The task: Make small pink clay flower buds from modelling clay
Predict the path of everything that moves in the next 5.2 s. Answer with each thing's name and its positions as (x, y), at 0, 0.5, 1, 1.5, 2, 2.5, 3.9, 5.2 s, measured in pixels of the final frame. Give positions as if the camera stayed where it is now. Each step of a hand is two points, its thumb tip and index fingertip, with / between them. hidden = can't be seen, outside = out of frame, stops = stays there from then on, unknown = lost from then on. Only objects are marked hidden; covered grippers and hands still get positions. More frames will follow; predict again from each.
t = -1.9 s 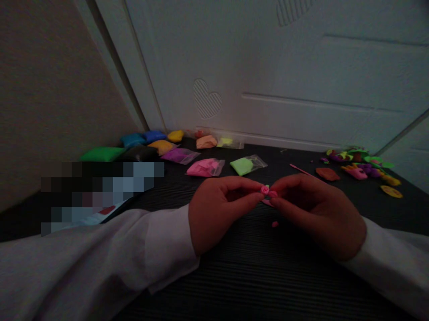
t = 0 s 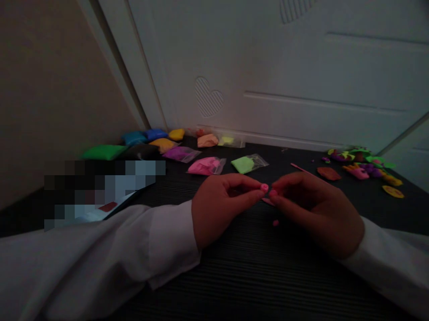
clear bag of light green clay: (248, 164) (248, 164) (248, 164) (248, 164) (248, 164) (248, 164) (256, 163) (270, 164)
left hand: (266, 194)/(267, 189) (267, 195)/(268, 191) (267, 198)/(269, 191) (265, 199)/(266, 194) (259, 191)/(261, 187) (261, 190)/(266, 187) (246, 174)/(247, 161) (263, 175)/(265, 164)
right hand: (273, 202)/(271, 192) (272, 203)/(271, 195) (273, 204)/(274, 194) (274, 205)/(270, 187) (281, 191)/(268, 178) (292, 179)/(281, 168) (289, 180)/(283, 166) (301, 163)/(292, 162)

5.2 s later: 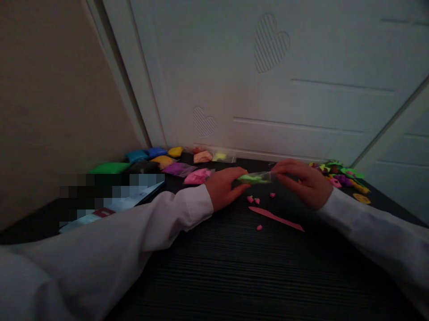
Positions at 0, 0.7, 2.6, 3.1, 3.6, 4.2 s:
right hand: (278, 176)/(271, 175) (278, 183)/(279, 180) (274, 242)/(266, 210) (277, 244)/(270, 223) (280, 215)/(281, 216) (279, 184)/(273, 177)

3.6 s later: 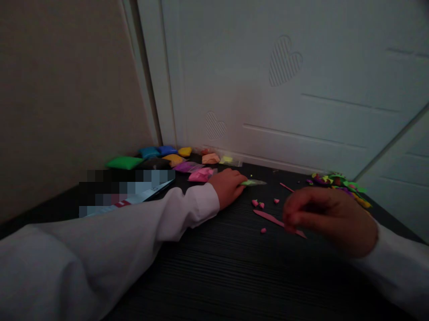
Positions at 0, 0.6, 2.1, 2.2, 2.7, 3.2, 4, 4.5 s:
clear bag of light green clay: (255, 185) (259, 188) (267, 198) (267, 198) (265, 193) (264, 190) (261, 186) (263, 190)
right hand: (286, 217)/(287, 218) (284, 190)/(278, 184) (279, 207)/(275, 205) (279, 207)/(274, 205) (288, 186)/(283, 187) (292, 182)/(293, 183) (287, 187)/(284, 186) (286, 191)/(280, 188)

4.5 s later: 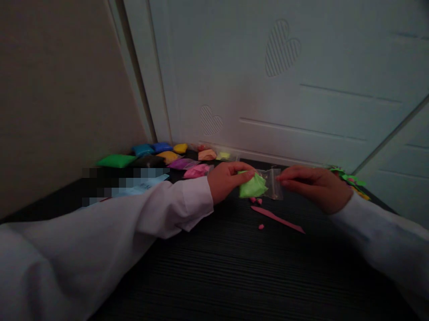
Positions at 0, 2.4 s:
right hand: (282, 184)/(276, 182) (282, 212)/(271, 208)

